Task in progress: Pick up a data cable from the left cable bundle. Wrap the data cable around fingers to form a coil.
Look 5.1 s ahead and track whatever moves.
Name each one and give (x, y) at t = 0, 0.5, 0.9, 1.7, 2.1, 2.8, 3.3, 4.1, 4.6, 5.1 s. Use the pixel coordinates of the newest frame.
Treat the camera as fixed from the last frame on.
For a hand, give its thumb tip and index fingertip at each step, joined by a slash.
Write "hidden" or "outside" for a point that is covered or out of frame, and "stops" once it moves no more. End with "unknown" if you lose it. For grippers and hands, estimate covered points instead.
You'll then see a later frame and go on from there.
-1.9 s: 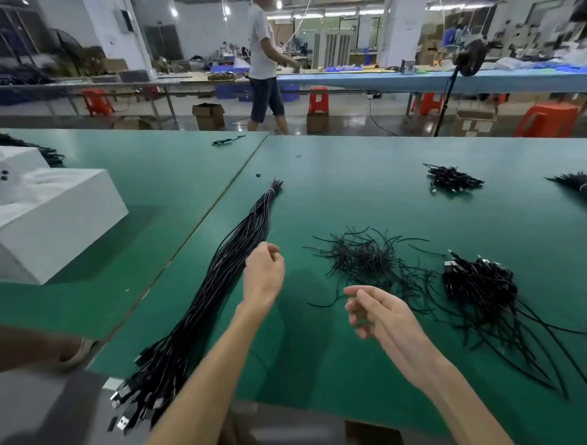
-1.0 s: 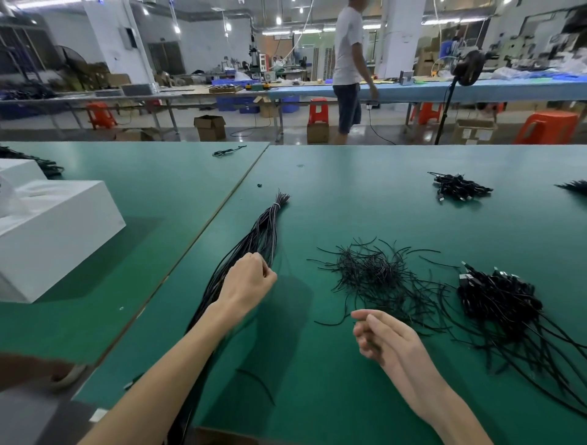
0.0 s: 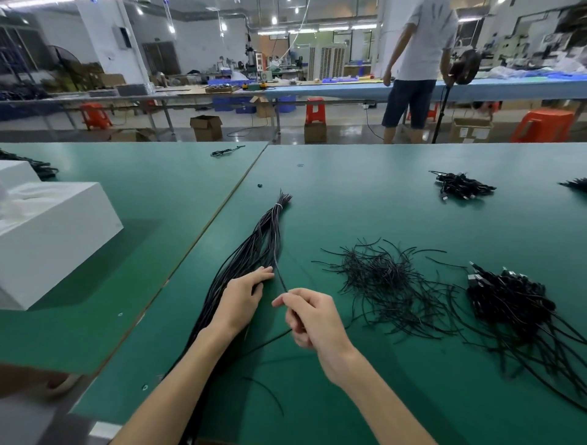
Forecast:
black USB data cable: (283, 289) (351, 326) (340, 326) (352, 241) (319, 262) (320, 295) (319, 301) (372, 315) (353, 324) (361, 329)
left hand: (258, 285)/(271, 273) (259, 284)/(271, 275) (322, 323)/(318, 335) (335, 260)/(341, 272) (312, 280)/(318, 283) (310, 277)/(312, 293) (317, 282)/(326, 294) (377, 309)/(369, 341) (331, 243)/(338, 274) (359, 333)/(356, 340)
right hand: (285, 298)/(274, 308) (355, 289)/(337, 293) (369, 296)/(356, 299) (367, 297)/(335, 301) (353, 307)/(339, 309) (382, 293)/(365, 317) (371, 303)/(355, 316) (379, 312)/(364, 303) (366, 327)/(354, 346) (366, 319)/(351, 329)

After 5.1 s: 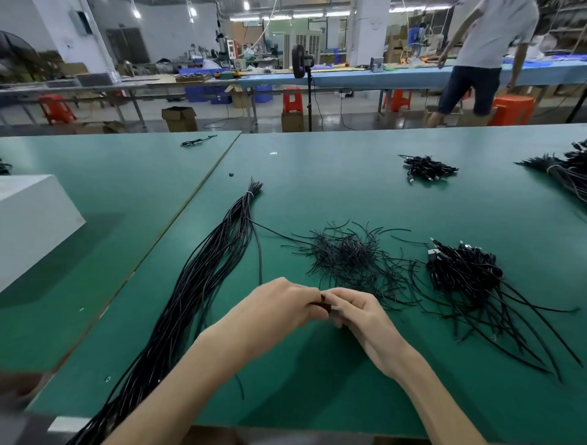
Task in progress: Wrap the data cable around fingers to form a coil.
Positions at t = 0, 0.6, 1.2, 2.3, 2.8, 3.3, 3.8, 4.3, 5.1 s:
black USB data cable: (323, 305) (313, 294) (306, 292) (306, 280) (314, 298) (308, 294) (295, 287) (316, 316) (308, 293)
left hand: (320, 308)/(318, 316) (318, 301)/(320, 308) (271, 250)/(294, 286) (291, 252)/(319, 254) (318, 300)/(307, 323) (294, 310)/(318, 284) (288, 261)/(308, 266) (322, 318)/(306, 329) (320, 284)/(333, 287)
right hand: (326, 295)/(313, 305) (327, 299)/(317, 287) (331, 294)/(317, 290) (320, 301)/(309, 308) (307, 318)/(312, 322) (326, 300)/(315, 297) (313, 307)/(314, 310) (324, 321)/(312, 315) (322, 304)/(320, 300)

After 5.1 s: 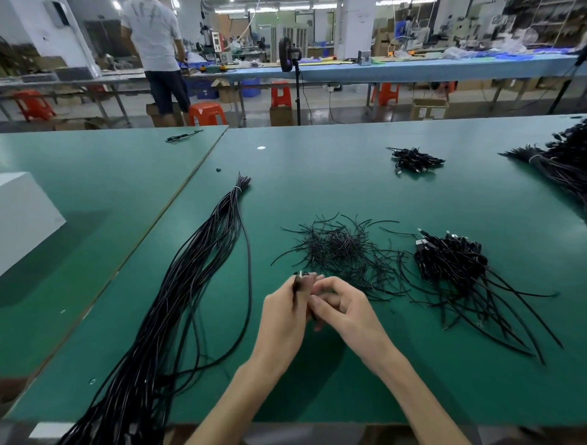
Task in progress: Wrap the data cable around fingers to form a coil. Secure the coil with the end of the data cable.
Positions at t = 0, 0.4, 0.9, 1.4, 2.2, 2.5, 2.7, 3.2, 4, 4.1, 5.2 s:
black USB data cable: (297, 287) (294, 273) (298, 280) (302, 279) (301, 282) (303, 284) (296, 286) (294, 292) (310, 292) (309, 293) (320, 290)
left hand: (308, 277)/(322, 280) (297, 266)/(312, 260) (295, 264)/(307, 276) (303, 271)/(313, 270) (301, 272)/(309, 276) (304, 278)/(309, 287) (307, 294)/(305, 295) (302, 287)/(305, 284) (298, 286)/(303, 279) (295, 285)/(301, 279) (321, 298)/(316, 289)
right hand: (311, 297)/(309, 293) (306, 301)/(302, 294) (309, 304)/(308, 273) (315, 301)/(312, 269) (315, 302)/(307, 274) (315, 302)/(306, 275) (316, 302)/(307, 276) (311, 306)/(298, 295) (314, 299)/(314, 271) (312, 302)/(311, 273) (327, 291)/(320, 276)

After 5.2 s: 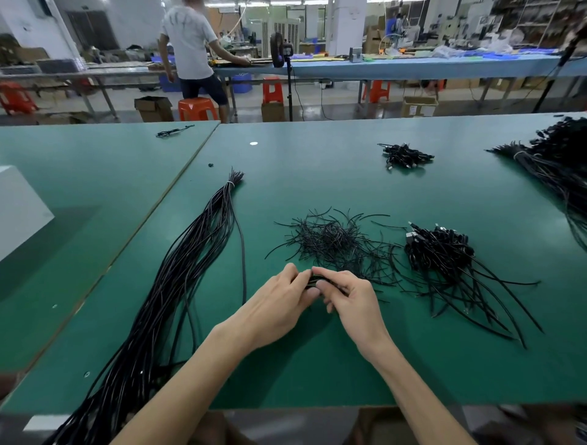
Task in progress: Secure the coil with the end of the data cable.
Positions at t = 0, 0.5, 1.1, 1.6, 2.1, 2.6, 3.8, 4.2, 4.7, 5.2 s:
black USB data cable: (314, 281) (307, 282) (310, 286) (306, 277) (307, 278) (302, 275) (309, 284) stops
thin black twist tie: hidden hidden hidden (329, 253) (334, 252) (291, 278) (296, 281) (298, 286) hidden hidden
left hand: (315, 289)/(309, 280) (299, 282)/(291, 292) (300, 284)/(293, 294) (297, 280)/(287, 294) (298, 281)/(287, 296) (294, 281)/(286, 295) (299, 287)/(292, 305) (296, 284)/(292, 303) (294, 280)/(297, 299) (298, 280)/(299, 297)
right hand: (321, 281)/(313, 267) (321, 274)/(316, 271) (321, 269)/(331, 266) (330, 250)/(333, 260) (333, 249)/(335, 254) (299, 288)/(302, 294) (303, 298)/(290, 275) (301, 294)/(291, 275) (294, 296)/(289, 277) (299, 296)/(292, 282)

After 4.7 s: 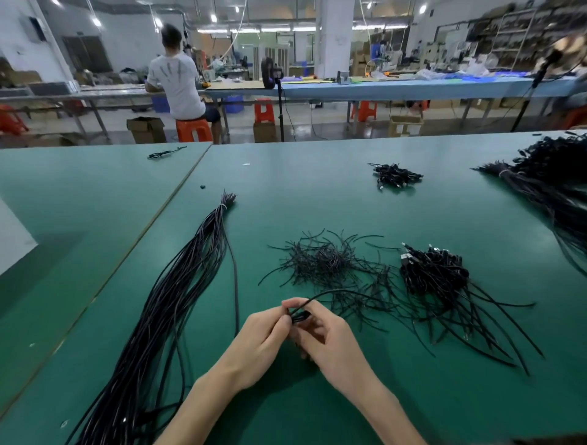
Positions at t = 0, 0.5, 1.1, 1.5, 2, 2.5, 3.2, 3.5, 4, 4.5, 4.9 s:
left hand: (289, 311)/(293, 329) (293, 310)/(294, 328) (288, 306)/(282, 327) (286, 303)/(276, 331) (294, 307)/(290, 335) (296, 314)/(291, 336) (290, 308)/(284, 328) (294, 307)/(289, 327) (297, 317)/(302, 298) (302, 310)/(302, 307) (308, 311)/(293, 319)
right hand: (289, 327)/(283, 307) (294, 326)/(287, 312) (291, 323)/(293, 327) (285, 326)/(294, 302) (290, 329)/(289, 316) (305, 328)/(296, 316) (288, 328)/(294, 319) (295, 323)/(299, 332) (304, 319)/(300, 323) (303, 320)/(308, 334) (301, 328)/(307, 334)

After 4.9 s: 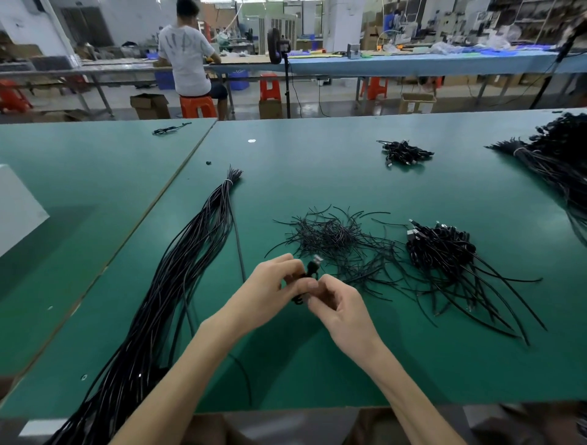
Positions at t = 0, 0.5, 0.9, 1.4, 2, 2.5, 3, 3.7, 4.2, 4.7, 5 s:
black USB data cable: (306, 280) (311, 277) (322, 274) (325, 276) (315, 282) (316, 280) (327, 270) (329, 270) (330, 269) (329, 281) (321, 280)
left hand: (313, 281)/(299, 288) (325, 264)/(316, 259) (292, 276)/(333, 259) (314, 271)/(331, 269) (330, 258)/(307, 279) (301, 283)/(325, 273) (337, 256)/(318, 275) (321, 278)/(317, 276) (316, 290)/(329, 263) (342, 261)/(335, 261) (346, 253)/(331, 266)
right hand: (307, 297)/(312, 303) (318, 287)/(322, 297) (325, 281)/(327, 292) (332, 280)/(332, 288) (332, 281)/(333, 290) (326, 281)/(329, 293) (331, 283)/(329, 293) (328, 283)/(329, 292) (334, 278)/(335, 288) (337, 280)/(337, 288) (337, 283)/(338, 292)

